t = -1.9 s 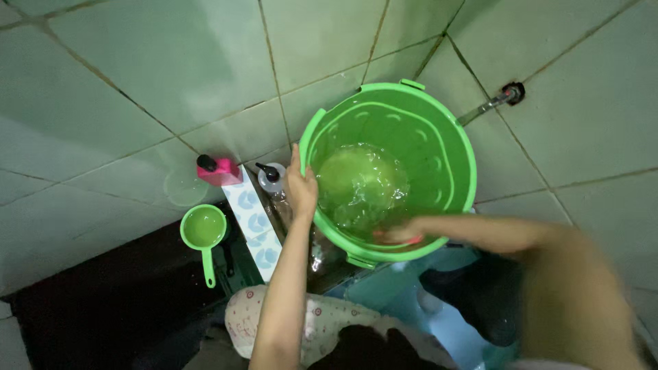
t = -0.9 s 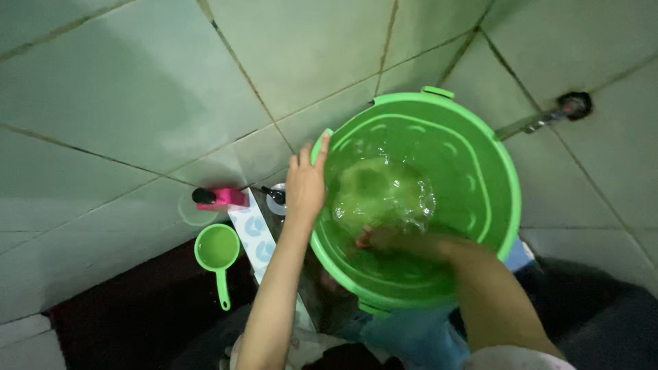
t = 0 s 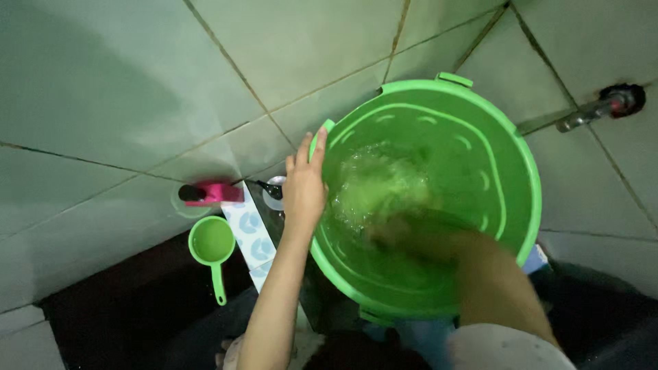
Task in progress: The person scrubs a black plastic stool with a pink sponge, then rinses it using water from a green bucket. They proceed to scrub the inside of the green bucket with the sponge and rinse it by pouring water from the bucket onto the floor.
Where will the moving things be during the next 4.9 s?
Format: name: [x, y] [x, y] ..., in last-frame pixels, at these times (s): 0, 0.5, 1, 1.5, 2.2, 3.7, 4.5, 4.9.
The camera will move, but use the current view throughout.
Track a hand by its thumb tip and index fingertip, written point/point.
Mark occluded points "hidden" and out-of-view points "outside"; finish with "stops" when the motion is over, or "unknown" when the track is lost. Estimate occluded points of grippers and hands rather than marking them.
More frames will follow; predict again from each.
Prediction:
pink scrubbing sponge: [377, 234] [397, 179] [358, 187] hidden hidden [353, 189] [333, 201] [316, 123]
left hand: [317, 186]/[324, 128] [316, 181]/[326, 129] [327, 187]/[328, 129] [318, 181]/[321, 133] [319, 177]/[322, 133] [314, 180]/[316, 135] [309, 179]/[309, 157] [288, 202]/[296, 180]
right hand: [381, 217]/[375, 198] [397, 183]/[404, 163] [360, 181]/[366, 161] [354, 187]/[365, 170] [356, 190]/[369, 174] [367, 178]/[374, 161] [346, 219]/[357, 193] [301, 143]/[315, 109]

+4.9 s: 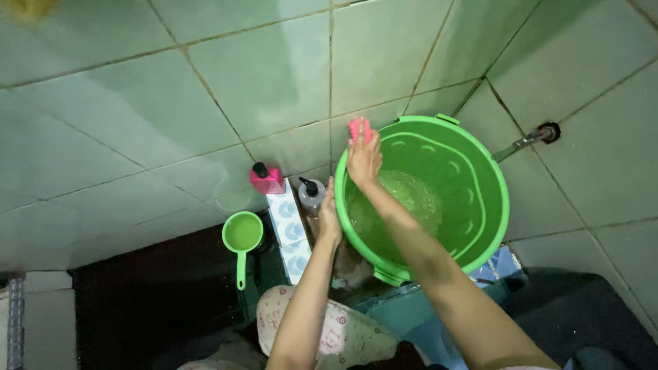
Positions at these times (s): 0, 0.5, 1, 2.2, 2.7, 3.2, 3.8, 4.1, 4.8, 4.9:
pink scrubbing sponge: [360, 134] [346, 170] [391, 274] [526, 208] [486, 121] [471, 113] [400, 129] [382, 138] [366, 170] [364, 211]
left hand: [329, 191]/[334, 178] [332, 210]/[340, 200] [350, 223]/[343, 204] [364, 208]/[343, 175] [358, 190]/[348, 158] [361, 189]/[348, 154] [355, 182]/[348, 158] stops
right hand: [347, 146]/[361, 124] [336, 187]/[345, 160] [383, 286]/[368, 267] [519, 209]/[536, 197] [469, 125]/[482, 112] [457, 114]/[469, 100] [386, 138]/[414, 126] [375, 146]/[399, 134] [365, 178]/[382, 160] [364, 210]/[368, 186]

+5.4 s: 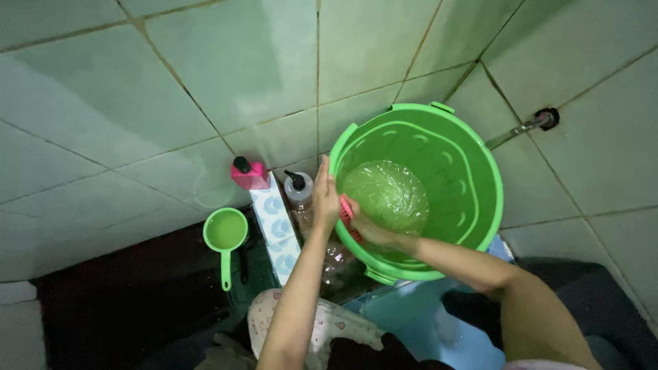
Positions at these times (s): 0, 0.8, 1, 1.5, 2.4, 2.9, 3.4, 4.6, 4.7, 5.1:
pink scrubbing sponge: [349, 217] [420, 133] [424, 133] [470, 203] [445, 257] [389, 254] [345, 217] [357, 203] [373, 178] [371, 215]
left hand: [329, 177]/[325, 158] [336, 191]/[330, 155] [336, 190]/[329, 154] [336, 189]/[328, 155] [336, 193]/[331, 164] [333, 187]/[327, 164] [335, 187]/[328, 158] [342, 187]/[339, 154] [344, 182]/[346, 153] [340, 180]/[342, 151]
right hand: [341, 215]/[341, 189] [427, 151]/[407, 131] [429, 147]/[410, 126] [475, 203]/[468, 184] [434, 269]/[414, 260] [387, 255]/[368, 239] [331, 216]/[324, 210] [376, 194]/[365, 179] [378, 196]/[369, 180] [358, 224]/[354, 207]

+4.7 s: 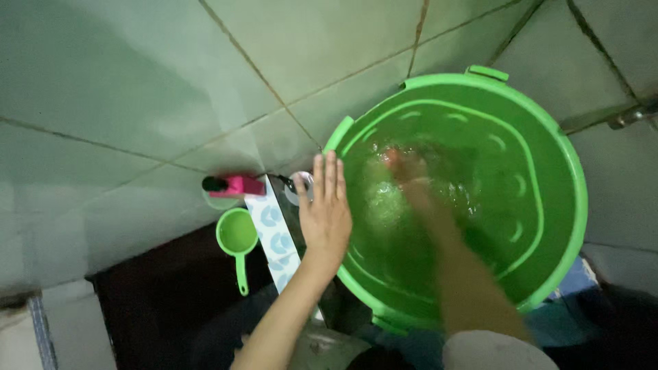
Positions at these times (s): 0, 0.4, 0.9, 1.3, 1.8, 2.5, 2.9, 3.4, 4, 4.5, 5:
pink scrubbing sponge: [393, 159] [390, 206] [387, 163] [363, 220] [341, 157] [348, 156] [455, 250] [491, 183] [476, 120] [469, 141] [481, 106]
left hand: [331, 199]/[330, 161] [325, 197]/[324, 159] [322, 201]/[309, 164] [326, 201]/[314, 166] [307, 183]/[309, 157] [323, 203]/[306, 176] [322, 205]/[294, 183] [325, 224]/[296, 187] [331, 227]/[303, 192] [328, 228]/[302, 190] [327, 225]/[305, 186]
right hand: [400, 181]/[388, 163] [374, 218]/[370, 197] [372, 169]/[376, 151] [345, 205]/[344, 191] [341, 154]/[352, 133] [343, 158]/[339, 156] [393, 248]/[406, 250] [467, 212]/[458, 196] [466, 134]/[439, 130] [479, 154]/[457, 139] [500, 135]/[462, 115]

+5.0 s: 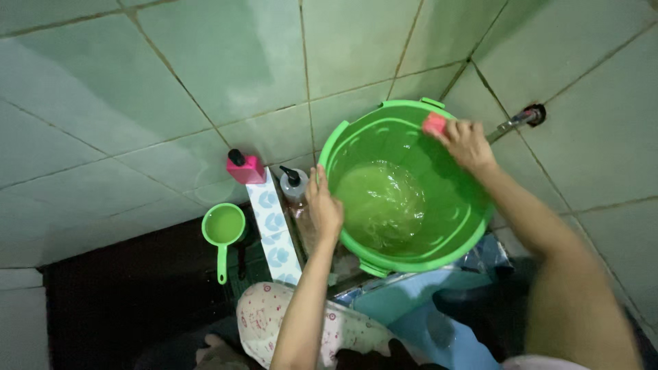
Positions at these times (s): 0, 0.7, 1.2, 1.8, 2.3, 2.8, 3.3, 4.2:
pink scrubbing sponge: [438, 126] [375, 176] [356, 209] [354, 218] [354, 226] [343, 123] [322, 155] [258, 210]
left hand: [328, 198]/[317, 163] [331, 175]/[323, 148] [334, 171]/[326, 144] [332, 167]/[325, 145] [333, 165]/[326, 149] [326, 193]/[333, 188] [315, 210]/[318, 202] [246, 231]/[248, 227]
right hand: [450, 147]/[426, 132] [375, 199]/[368, 182] [357, 211]/[351, 195] [366, 204]/[366, 190] [362, 202]/[363, 188] [333, 146]/[335, 129] [316, 177]/[312, 158] [272, 221]/[261, 202]

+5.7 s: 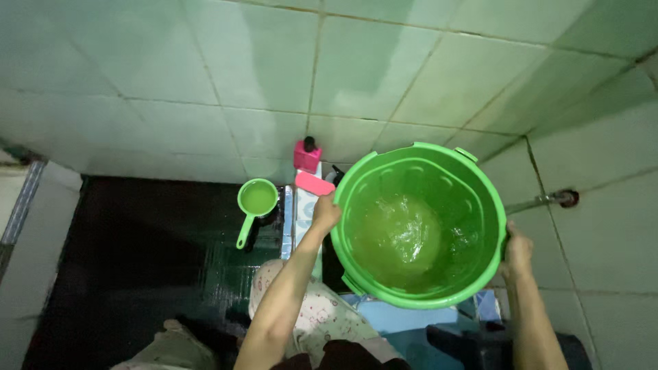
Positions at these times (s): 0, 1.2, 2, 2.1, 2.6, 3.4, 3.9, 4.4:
green plastic bucket: [417, 226] [265, 236] [197, 251] [202, 249] [225, 235] [238, 240] [360, 219] [415, 227]
left hand: [335, 204]/[340, 191] [215, 206]/[217, 197] [180, 245]/[181, 234] [182, 246]/[185, 233] [193, 265]/[192, 248] [204, 260]/[203, 237] [272, 201]/[272, 184] [350, 201]/[351, 176]
right hand: [510, 223]/[498, 224] [296, 209]/[303, 219] [118, 244]/[132, 242] [103, 245]/[119, 243] [30, 265]/[51, 266] [59, 273]/[72, 262] [481, 228]/[475, 221] [487, 257]/[490, 260]

